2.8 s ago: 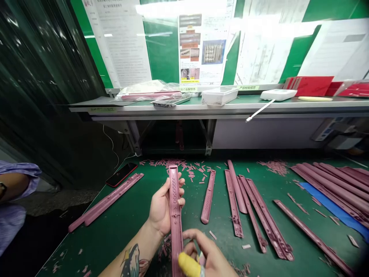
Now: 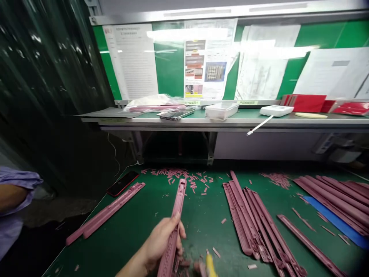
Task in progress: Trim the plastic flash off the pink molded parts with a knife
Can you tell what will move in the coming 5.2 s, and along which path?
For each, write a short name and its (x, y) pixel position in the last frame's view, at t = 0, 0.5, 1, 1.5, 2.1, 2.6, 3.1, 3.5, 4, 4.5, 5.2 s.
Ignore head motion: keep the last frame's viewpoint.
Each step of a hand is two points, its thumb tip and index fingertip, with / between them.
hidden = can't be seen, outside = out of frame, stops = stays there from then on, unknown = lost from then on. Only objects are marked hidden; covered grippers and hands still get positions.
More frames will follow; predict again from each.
small trimming knife: hidden (213, 205) (218, 212) (223, 222) (211, 211) (216, 214) (218, 211) (216, 213) (215, 197) (206, 194) (206, 204)
long pink molded part: (174, 231) (186, 231) (193, 233) (192, 234) (164, 192) (168, 195) (196, 234) (177, 220) (186, 232) (193, 238) (182, 231)
left hand: (180, 212)/(185, 231) (190, 227)/(187, 210) (198, 237)/(195, 215) (194, 237)/(190, 215) (166, 202)/(188, 198) (167, 208)/(192, 201) (184, 249)/(196, 219) (175, 230)/(191, 207) (183, 208)/(186, 207) (192, 216)/(195, 211) (189, 197)/(190, 191)

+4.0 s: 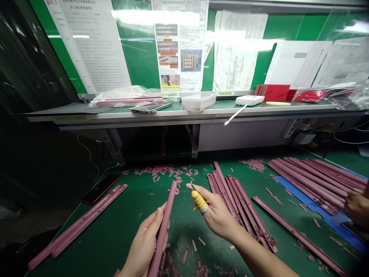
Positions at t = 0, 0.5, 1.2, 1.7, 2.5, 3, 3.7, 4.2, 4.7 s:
small trimming knife: (195, 190) (188, 187) (186, 198) (182, 185) (185, 182) (175, 203) (168, 238) (170, 230) (191, 224)
long pink molded part: (163, 231) (168, 236) (158, 230) (167, 241) (162, 235) (156, 228) (126, 216) (116, 217) hidden
left hand: (163, 206)/(168, 203) (172, 212)/(176, 206) (169, 193)/(171, 187) (176, 203)/(175, 189) (168, 207)/(173, 194) (160, 194)/(166, 187) (127, 233)/(133, 210) (105, 238)/(117, 191) unknown
right hand: (198, 200)/(189, 191) (180, 195)/(193, 196) (176, 214)/(182, 208) (173, 197)/(187, 195) (172, 199)/(184, 187) (178, 208)/(176, 208) (178, 243)/(167, 238) (184, 234)/(173, 227) (176, 234)/(177, 228)

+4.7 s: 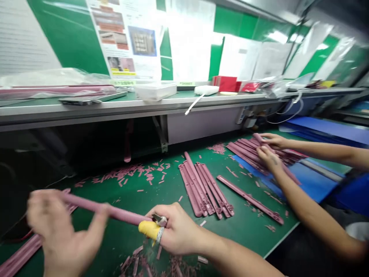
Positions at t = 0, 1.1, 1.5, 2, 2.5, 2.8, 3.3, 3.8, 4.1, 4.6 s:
small trimming knife: (158, 219) (152, 220) (152, 215) (150, 211) (153, 215) (155, 218) (181, 176) (154, 185) (159, 199) (133, 217)
long pink molded part: hidden (65, 239) outside (98, 258) outside (130, 221) (179, 185) (176, 195) (176, 195) hidden
long pink molded part: (128, 142) (128, 142) (128, 142) (128, 142) (128, 142) (128, 142) (131, 161) (131, 211) (115, 227) (109, 232)
right hand: (140, 236)/(142, 229) (151, 219)/(160, 223) (151, 212)/(157, 217) (147, 207)/(155, 213) (158, 189)/(158, 192) (143, 218)/(151, 192) (178, 181)/(174, 176) (132, 197)/(136, 186) (136, 215)/(137, 206) (136, 222)/(126, 204)

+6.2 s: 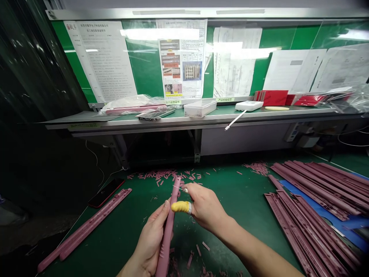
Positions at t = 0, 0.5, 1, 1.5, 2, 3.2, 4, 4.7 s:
small trimming knife: (186, 190) (177, 208) (178, 212) (184, 199) (203, 156) outside (185, 181) (185, 189)
long pink molded part: (168, 227) (166, 244) (160, 223) (169, 222) (174, 222) (161, 211) (170, 221) (170, 225)
left hand: (172, 201)/(174, 203) (171, 190)/(175, 191) (163, 173)/(168, 172) (172, 178)/(177, 179) (183, 195)/(185, 192) (166, 169)/(166, 164) (173, 194)/(178, 192) (173, 198)/(178, 198)
right hand: (181, 198)/(186, 195) (174, 220)/(183, 220) (185, 223)/(180, 209) (189, 202)/(184, 194) (208, 168)/(200, 163) outside (179, 185)/(184, 194) (184, 193)/(186, 199)

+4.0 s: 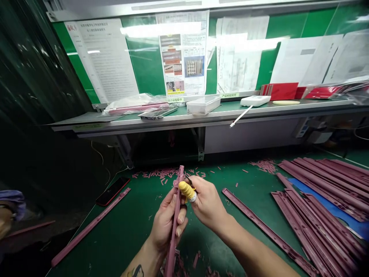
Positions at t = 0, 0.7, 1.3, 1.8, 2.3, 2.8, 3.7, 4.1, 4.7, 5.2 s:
small trimming knife: (189, 181) (189, 189) (173, 213) (182, 257) (180, 239) (182, 230) (212, 217) (196, 221) (197, 226) (198, 219)
long pink molded part: (175, 222) (174, 226) (168, 222) (149, 201) (135, 194) (128, 209) (166, 209) (153, 192) (141, 218) (139, 251)
left hand: (177, 195)/(182, 192) (178, 198)/(183, 198) (174, 178)/(174, 172) (147, 162)/(151, 159) (140, 209)/(144, 191) (139, 238)/(137, 197) (181, 223)/(193, 207) (167, 215)/(186, 212) (169, 227)/(184, 212) (178, 237)/(187, 213)
right hand: (183, 185)/(188, 195) (188, 193)/(190, 199) (170, 222)/(179, 220) outside/(179, 261) (186, 242)/(179, 243) (191, 235)/(182, 233) (199, 227)/(198, 224) (187, 239)/(199, 230) (198, 224)/(205, 235) (199, 216)/(204, 228)

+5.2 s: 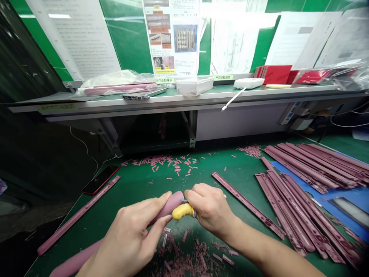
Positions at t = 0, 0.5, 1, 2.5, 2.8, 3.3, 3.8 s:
small trimming knife: (186, 201) (186, 201) (187, 213) (170, 218) (167, 237) (171, 236) (171, 225)
long pink molded part: (124, 235) (152, 224) (148, 174) (157, 190) (158, 190) (159, 187) (165, 189)
left hand: (166, 218)/(176, 195) (170, 215)/(176, 192) (160, 208)/(177, 206) (153, 173)/(161, 173) (155, 173)/(163, 167) (165, 175)/(164, 167) (172, 178)/(172, 167)
right hand: (187, 198)/(192, 208) (185, 201)/(191, 208) (184, 212)/(195, 211) (160, 247)/(172, 228) (162, 248)/(174, 251) (176, 249)/(167, 233) (176, 233)/(170, 220)

